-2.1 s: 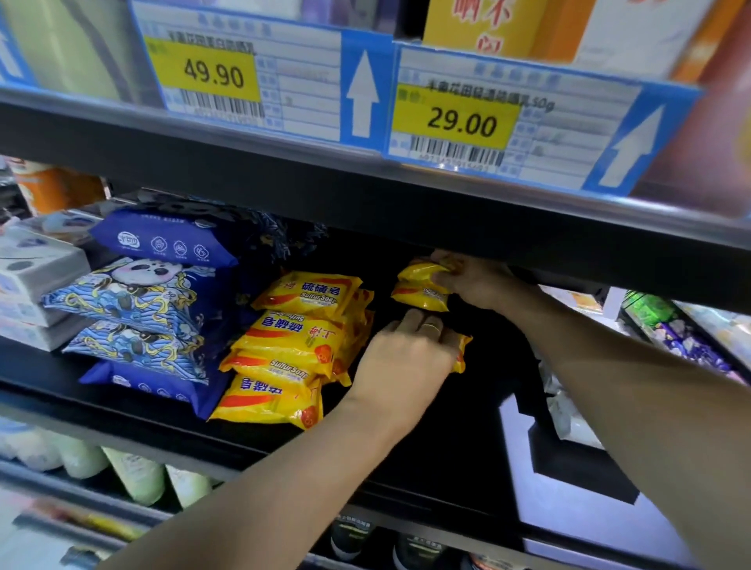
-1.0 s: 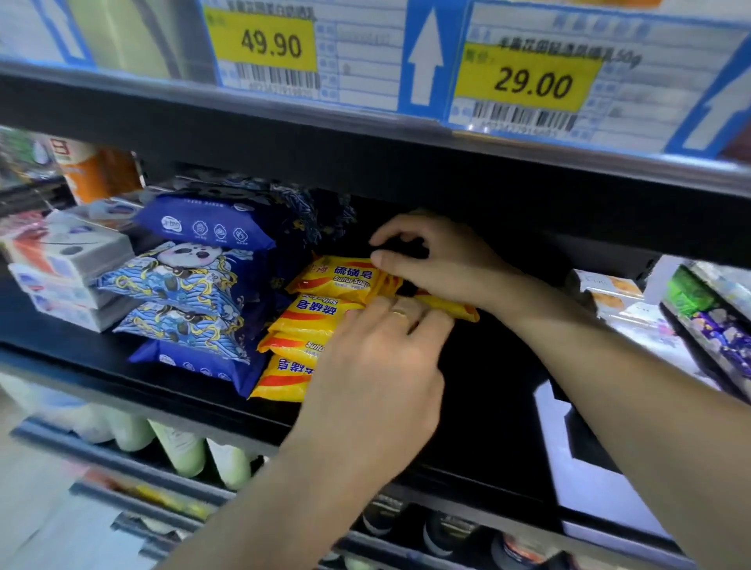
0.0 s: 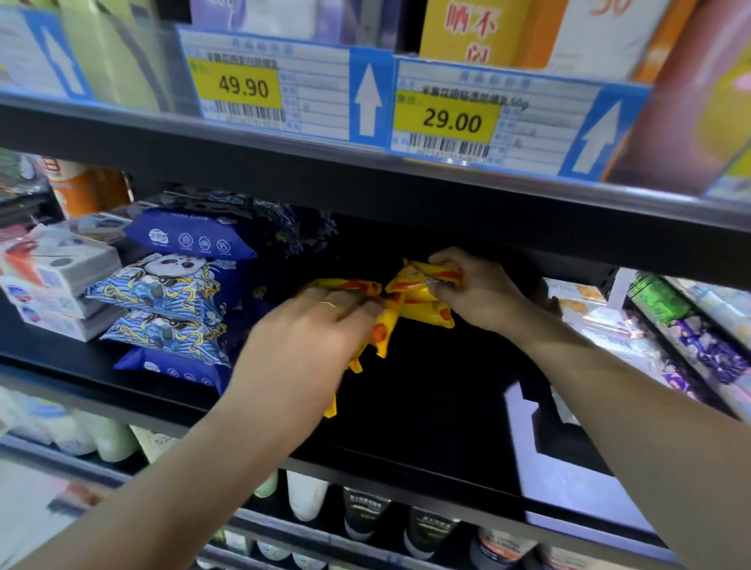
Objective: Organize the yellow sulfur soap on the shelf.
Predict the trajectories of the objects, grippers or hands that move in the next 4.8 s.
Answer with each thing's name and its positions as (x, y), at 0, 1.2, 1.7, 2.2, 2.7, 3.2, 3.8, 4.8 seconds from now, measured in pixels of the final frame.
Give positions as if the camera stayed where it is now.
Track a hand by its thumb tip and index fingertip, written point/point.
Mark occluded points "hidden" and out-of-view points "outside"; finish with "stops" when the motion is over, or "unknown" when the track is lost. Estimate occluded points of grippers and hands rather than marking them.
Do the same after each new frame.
yellow sulfur soap packet: (350, 320) (414, 336) (414, 336) (414, 336) hidden hidden hidden hidden
yellow sulfur soap packet: (343, 287) (329, 292) (340, 284) (423, 309) (420, 312) hidden hidden hidden
yellow sulfur soap packet: hidden (312, 333) (301, 352) (383, 356) (416, 356) (418, 371) stops
yellow sulfur soap packet: (282, 382) (282, 382) (282, 382) (282, 382) (282, 382) (294, 383) (337, 404) (412, 400)
yellow sulfur soap packet: hidden hidden (328, 322) (328, 322) (328, 322) (326, 320) (364, 311) (423, 341)
left hand: (340, 348)/(364, 311) (311, 379)/(335, 340) (247, 395)/(296, 353) (355, 383)/(387, 349) (410, 383)/(428, 355) (303, 438)/(325, 378) (314, 426)/(351, 386) (395, 416)/(403, 379)
right hand: (430, 286)/(427, 263) (328, 297)/(324, 270) (343, 287)/(333, 269) (426, 317)/(416, 298) (420, 317)/(412, 301) (325, 326)/(322, 297) (374, 313)/(356, 293) (406, 321)/(399, 309)

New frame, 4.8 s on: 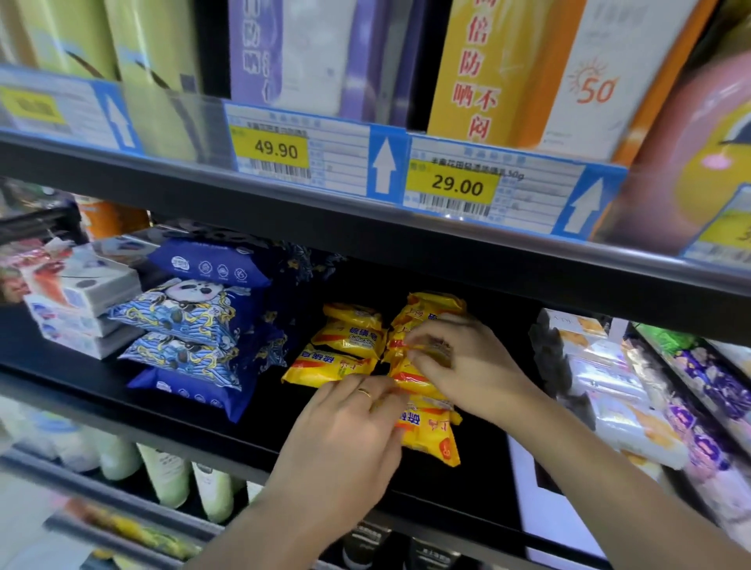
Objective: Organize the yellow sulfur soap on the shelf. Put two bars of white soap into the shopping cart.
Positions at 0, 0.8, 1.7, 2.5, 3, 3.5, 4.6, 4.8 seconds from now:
yellow sulfur soap packet: (425, 370) (415, 392) (415, 392) (415, 392) (415, 392) hidden hidden hidden
yellow sulfur soap packet: (329, 367) (318, 372) (431, 335) stops
yellow sulfur soap packet: (353, 315) (343, 314) (438, 297) stops
yellow sulfur soap packet: (349, 340) (349, 340) (349, 340) (347, 337) (381, 291) (424, 371) stops
left hand: (396, 444)/(405, 407) (306, 376)/(342, 333) (421, 333)/(449, 306) (385, 442)/(389, 387) (384, 437)/(383, 384) (371, 448)/(358, 404) (523, 513)/(548, 514) (536, 499)/(555, 495)
right hand: (409, 349)/(402, 337) (349, 312)/(338, 297) (448, 302)/(444, 307) (336, 353)/(328, 324) (367, 308)/(364, 267) (425, 385)/(411, 332) (674, 473)/(704, 417) (647, 460)/(673, 411)

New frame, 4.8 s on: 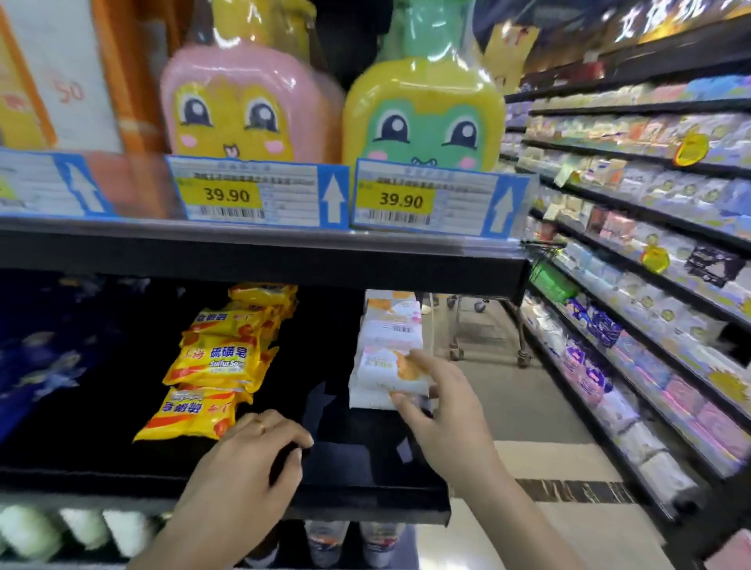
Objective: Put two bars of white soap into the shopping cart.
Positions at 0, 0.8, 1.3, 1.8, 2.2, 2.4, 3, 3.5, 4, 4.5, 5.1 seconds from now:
white and orange soap bar: (392, 369) (330, 413) (327, 421) (327, 417) (322, 419) (323, 421) (325, 416) (322, 415) (325, 415) (319, 420) (291, 424)
left hand: (299, 452)/(314, 443) (325, 454)/(315, 377) (324, 461)/(314, 381) (317, 455)/(310, 373) (312, 446)/(316, 393) (317, 446)/(316, 390) (315, 436)/(319, 396) (314, 429)/(323, 401) (332, 482)/(309, 372) (326, 461)/(317, 388) (319, 438)/(307, 412)
right hand: (394, 394)/(406, 349) (345, 451)/(362, 374) (343, 460)/(357, 390) (341, 458)/(359, 389) (335, 452)/(355, 385) (331, 459)/(349, 391) (345, 450)/(355, 393) (350, 429)/(354, 392) (353, 412)/(361, 381) (364, 404)/(373, 376) (324, 458)/(332, 403)

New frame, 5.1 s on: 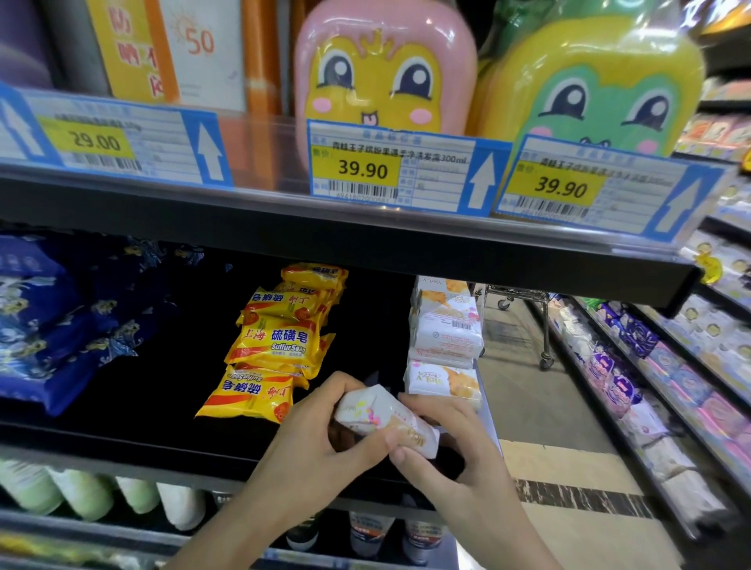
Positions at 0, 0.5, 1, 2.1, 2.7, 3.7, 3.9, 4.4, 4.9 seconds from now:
white and orange soap bar: (387, 422) (391, 411) (330, 390) (343, 396) stops
white and orange soap bar: (444, 383) (444, 383) (444, 383) (421, 402) (404, 420) (405, 417) (406, 422) (419, 421) (416, 432)
left hand: (396, 435)/(375, 405) (375, 417)/(351, 365) (327, 415)/(327, 399) (408, 449)/(380, 355) (403, 466)/(380, 374) (396, 444)/(388, 398) (398, 443)/(392, 409) (409, 466)/(375, 363) (411, 474)/(394, 389)
right hand: (397, 455)/(404, 398) (394, 439)/(403, 402) (339, 424)/(343, 395) (437, 434)/(441, 388) (420, 460)/(439, 381) (422, 458)/(434, 386) (432, 441)/(432, 389) (449, 416)/(434, 397) (443, 411)/(432, 396)

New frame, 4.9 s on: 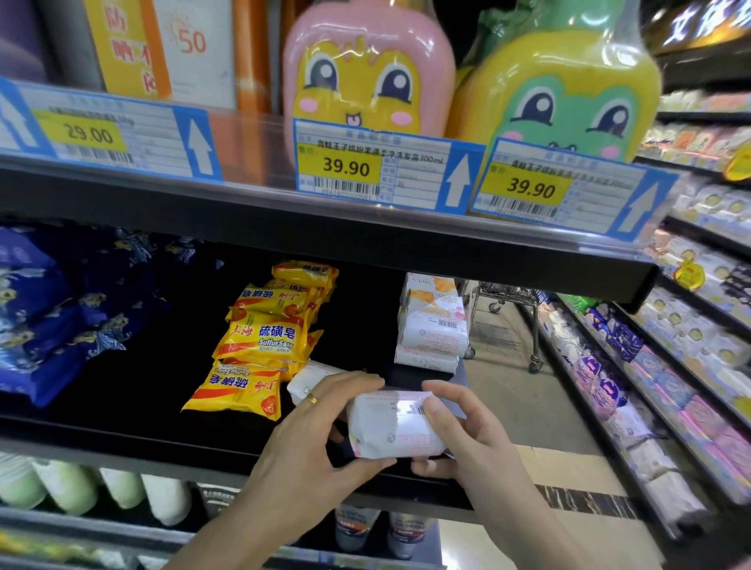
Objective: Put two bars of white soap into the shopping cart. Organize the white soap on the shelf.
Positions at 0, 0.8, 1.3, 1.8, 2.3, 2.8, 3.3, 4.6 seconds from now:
white and orange soap bar: (325, 383) (325, 383) (340, 398) outside hidden outside outside hidden
white and orange soap bar: (399, 424) (392, 438) (429, 410) outside hidden outside outside outside
left hand: (393, 465)/(379, 383) (399, 465)/(382, 402) (354, 411)/(371, 352) outside/(601, 484) outside outside outside outside
right hand: (425, 404)/(416, 391) (407, 447)/(412, 438) (426, 423)/(432, 392) outside unknown

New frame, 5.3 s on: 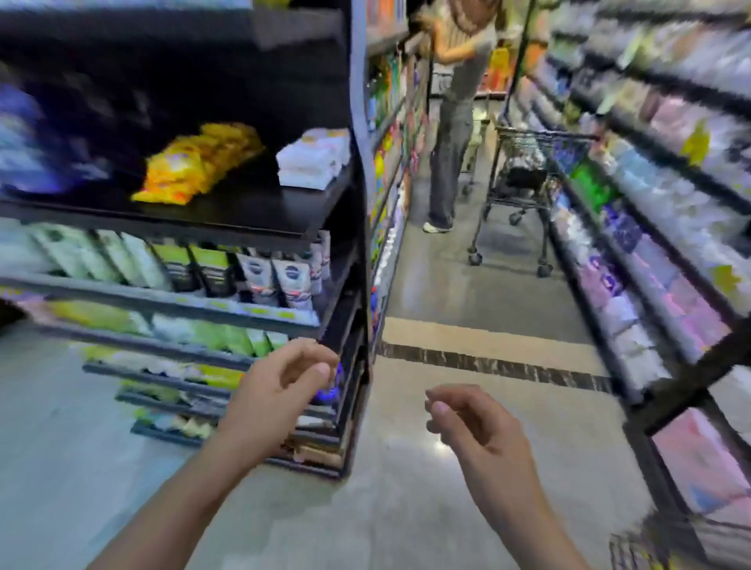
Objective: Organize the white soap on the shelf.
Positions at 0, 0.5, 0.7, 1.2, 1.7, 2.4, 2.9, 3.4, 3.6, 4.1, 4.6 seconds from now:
white and orange soap bar: (306, 160) (306, 160) (306, 160) (306, 160) (296, 162) (247, 185) (250, 184) (239, 182) (242, 181) (245, 187) (248, 185)
left hand: (321, 374)/(335, 371) (13, 335)/(10, 323) (63, 270)/(65, 262) (212, 194)/(225, 182) (228, 198)/(228, 162) (224, 190)/(219, 149) (227, 199)/(216, 143) (222, 186)/(218, 154) (219, 182)/(219, 156) (221, 183)/(230, 170) (216, 183)/(218, 143)
right hand: (442, 409)/(431, 396) (77, 357)/(57, 356) (115, 293)/(96, 291) (267, 168)/(279, 136) (282, 173)/(278, 140) (232, 193)/(248, 151) (228, 188)/(255, 161) (212, 171)/(239, 148) (225, 186)/(246, 148) (228, 174)/(246, 153) (236, 168)/(256, 157)

